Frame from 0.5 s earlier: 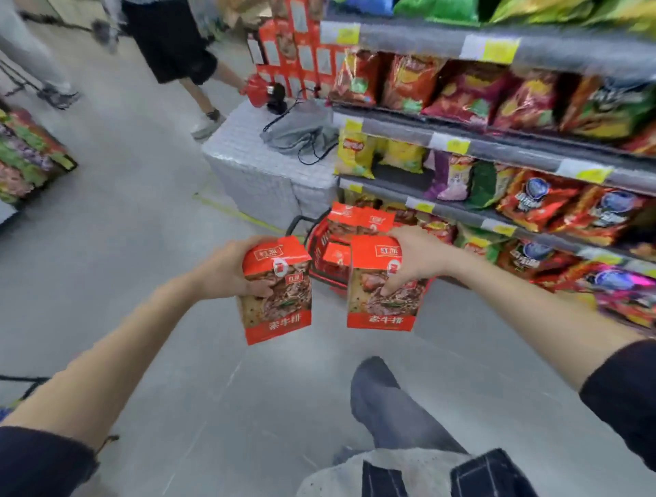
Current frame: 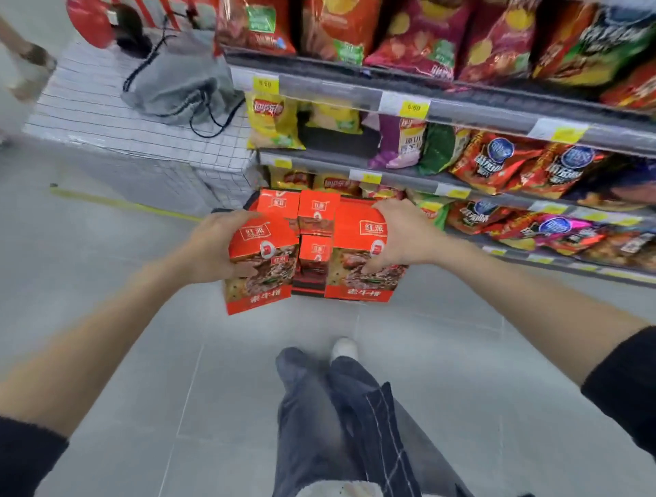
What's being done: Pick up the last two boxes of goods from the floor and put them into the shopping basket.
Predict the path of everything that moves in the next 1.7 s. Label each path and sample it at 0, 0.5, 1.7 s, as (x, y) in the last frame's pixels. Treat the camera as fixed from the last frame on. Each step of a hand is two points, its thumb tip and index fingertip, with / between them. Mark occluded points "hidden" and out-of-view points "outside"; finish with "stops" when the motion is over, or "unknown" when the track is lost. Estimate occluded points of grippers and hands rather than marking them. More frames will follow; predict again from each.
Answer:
red-orange snack box: (260, 262) (278, 232) (276, 227)
red-orange snack box: (363, 252) (324, 234) (313, 230)
left hand: (258, 272)/(264, 216) (275, 245)/(280, 209) (274, 236)/(275, 218)
right hand: (358, 272)/(369, 210) (321, 251)/(331, 209) (315, 244)/(318, 216)

